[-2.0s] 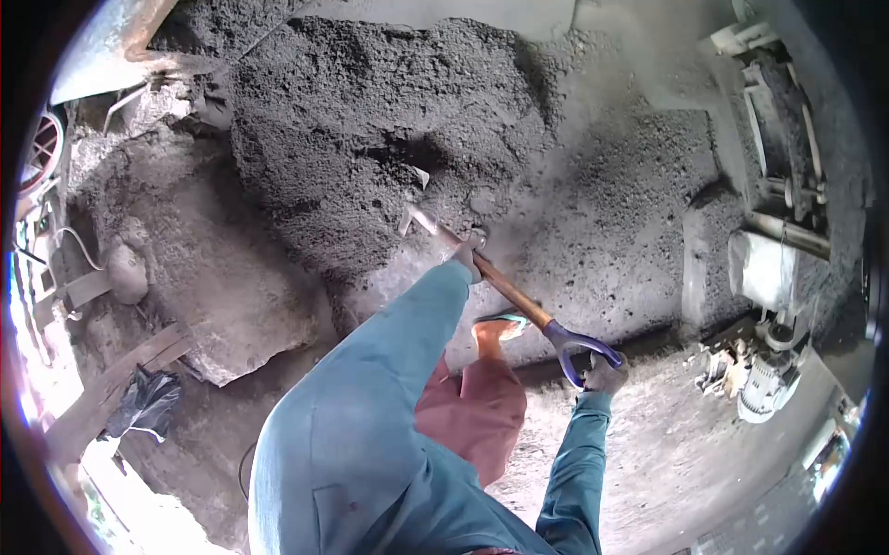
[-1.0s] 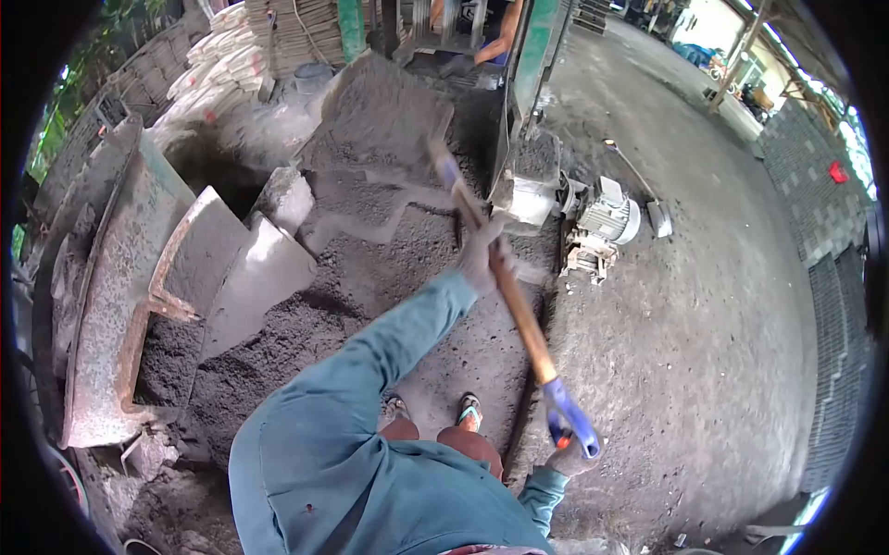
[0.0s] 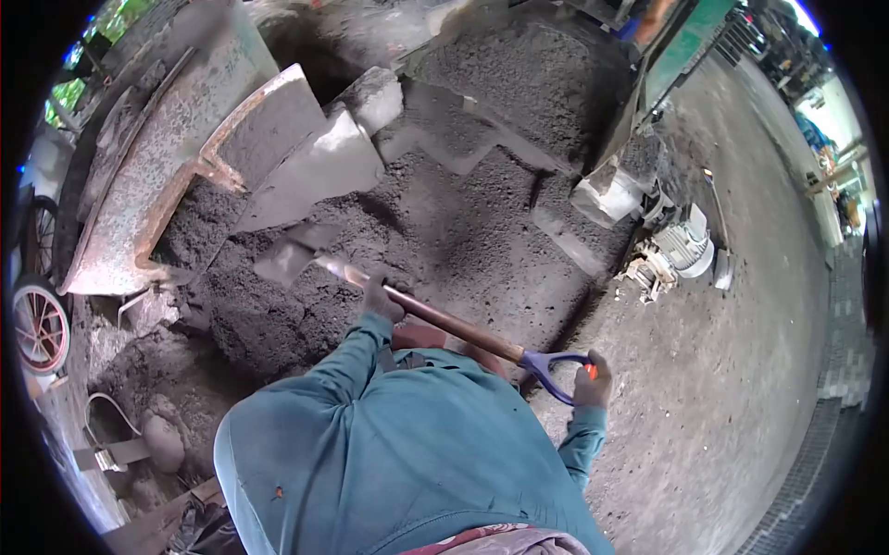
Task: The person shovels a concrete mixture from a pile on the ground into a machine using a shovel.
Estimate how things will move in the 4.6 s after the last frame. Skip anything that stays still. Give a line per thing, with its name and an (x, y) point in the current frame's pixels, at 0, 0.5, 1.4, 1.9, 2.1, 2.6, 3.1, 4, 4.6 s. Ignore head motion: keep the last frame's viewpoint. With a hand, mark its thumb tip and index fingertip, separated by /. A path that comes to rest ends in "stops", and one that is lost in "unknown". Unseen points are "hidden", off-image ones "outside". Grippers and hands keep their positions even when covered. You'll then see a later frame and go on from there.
shovel with wooden shaft and blue-orange grip: (414, 307) (325, 255) (343, 97) (375, 79) (398, 64) (423, 60) (386, 45) (394, 37) (400, 37)
left hand: (383, 266)/(385, 275) (343, 220)/(348, 226) (271, 131)/(271, 132) (322, 92)/(324, 95) (358, 71)/(355, 73) (384, 59)/(385, 63) (341, 32)/(340, 37) (351, 25)/(350, 28) (357, 27)/(355, 29)
right hand: (585, 369)/(592, 354) (429, 218)/(427, 227) (368, 88)/(376, 98) (396, 72)/(402, 80) (416, 61)/(425, 68) (439, 60)/(451, 66) (405, 56)/(416, 62) (412, 45)/(418, 55) (420, 41)/(420, 51)

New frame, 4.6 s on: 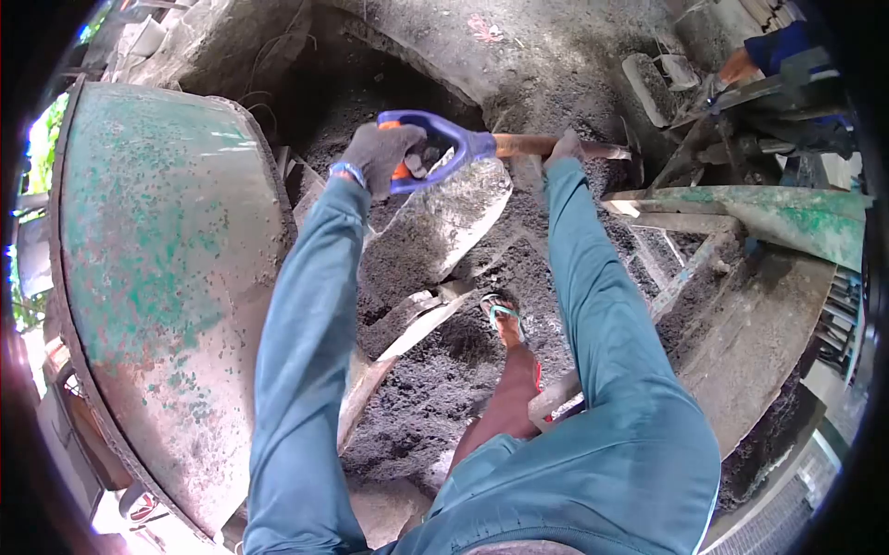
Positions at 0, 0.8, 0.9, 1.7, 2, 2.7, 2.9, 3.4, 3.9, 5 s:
shovel with wooden shaft and blue-orange grip: (535, 144) (485, 150) (481, 165) (496, 366) (478, 450) (504, 409) (490, 434) (531, 405) (474, 503) (525, 503)
left hand: (420, 135)/(415, 139) (327, 143)/(331, 151) (316, 179)/(319, 191) (436, 456)/(435, 456) (431, 523)/(431, 523) (468, 476)/(473, 472) (441, 511)/(440, 510) (470, 482)/(473, 483) outside (523, 491)/(527, 493)
right hand: (571, 130)/(563, 138) (517, 131)/(511, 141) (514, 137)/(510, 150) (471, 350)/(484, 344) (476, 421)/(490, 412) (502, 372)/(513, 361) (489, 411)/(502, 407) (543, 346)/(543, 351) (477, 461)/(491, 452) outside

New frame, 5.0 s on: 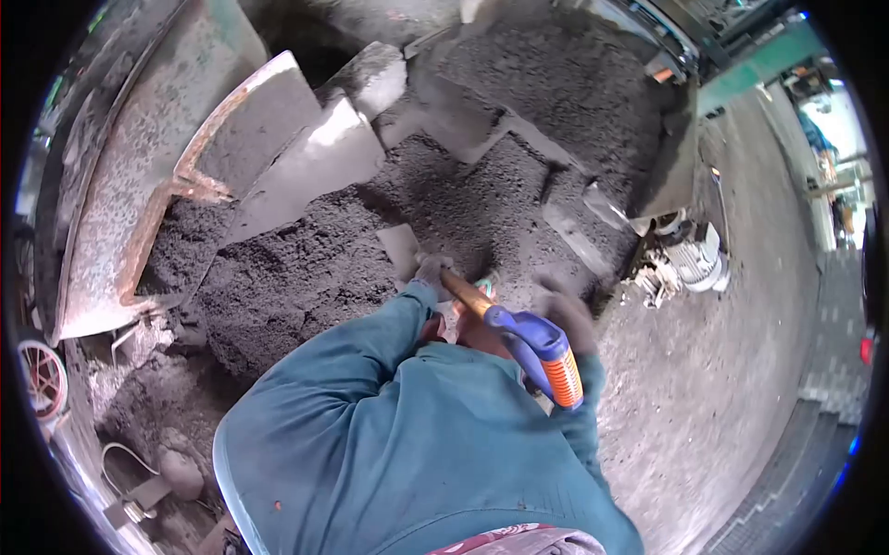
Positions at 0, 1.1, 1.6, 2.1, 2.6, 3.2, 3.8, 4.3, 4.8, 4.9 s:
shovel with wooden shaft and blue-orange grip: (458, 289) (522, 208) (517, 228) (490, 341) (580, 253) (612, 208) (532, 361) (611, 197) (668, 265) (668, 300)
left hand: (448, 256)/(454, 262) (527, 199)/(525, 205) (516, 197)/(510, 204) (519, 369)/(516, 375) (613, 218)/(603, 220) (638, 159)/(630, 166) (564, 373)/(556, 372) (636, 162)/(627, 163) (681, 206)/(680, 239) (677, 251)/(681, 291)
right hand: (561, 298)/(545, 282) (547, 295)/(547, 293) (565, 352)/(568, 347) (483, 485)/(479, 483) (498, 495)/(483, 492) (552, 435)/(552, 427) (462, 529)/(463, 521) (530, 404)/(519, 397) outside unknown

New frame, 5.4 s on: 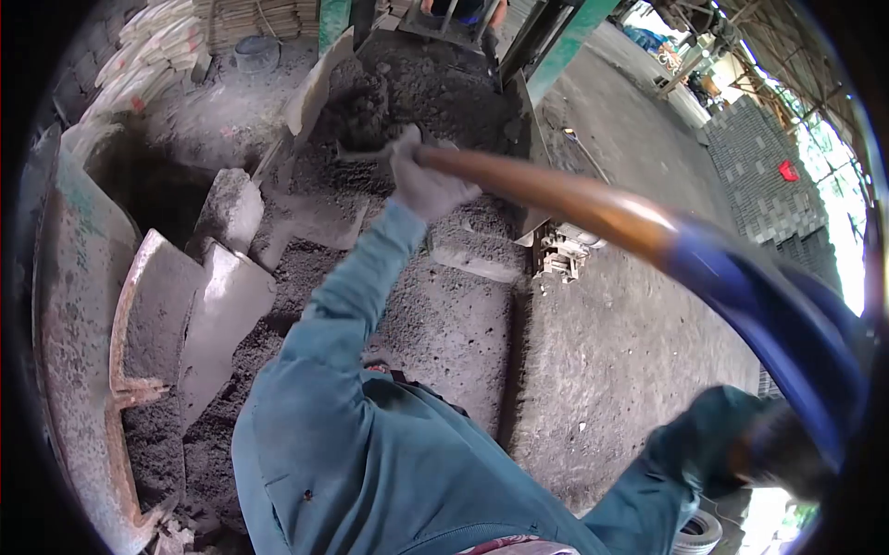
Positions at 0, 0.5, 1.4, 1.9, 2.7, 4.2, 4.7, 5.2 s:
shovel with wooden shaft and blue-orange grip: (507, 176) (493, 184) (414, 379) (436, 310) (426, 361) (460, 489) (415, 534) (466, 526)
left hand: (412, 130)/(456, 145) (473, 118)/(476, 128) (396, 352)/(401, 359) (443, 304)/(445, 309) (430, 344)/(432, 350) (439, 505)/(444, 498) outside outside
right hand: (799, 308)/(840, 313) (620, 340)/(617, 341) (545, 437)/(546, 437) (528, 326)/(527, 329) (533, 390)/(534, 387) (427, 454)/(424, 454) (379, 485)/(385, 485) (456, 526)/(461, 525)

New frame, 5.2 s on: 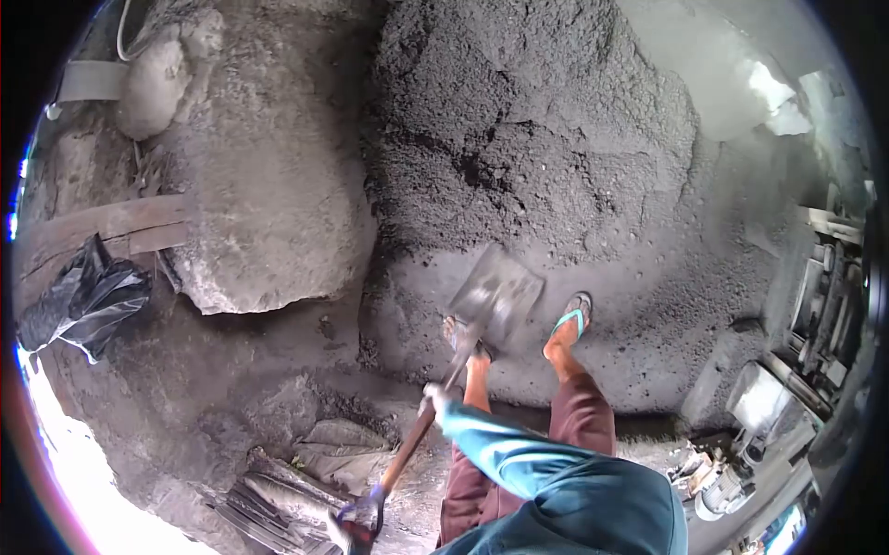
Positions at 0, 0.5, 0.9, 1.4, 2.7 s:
shovel with wooden shaft and blue-orange grip: (433, 404) (544, 348) (763, 397) hidden (443, 320)
left hand: (332, 503)/(355, 496) (401, 444)/(416, 454) (458, 475)/(484, 490) outside (336, 459)/(350, 462)
right hand: (428, 385)/(429, 392) (548, 318)/(550, 324) (792, 384)/(785, 380) unknown

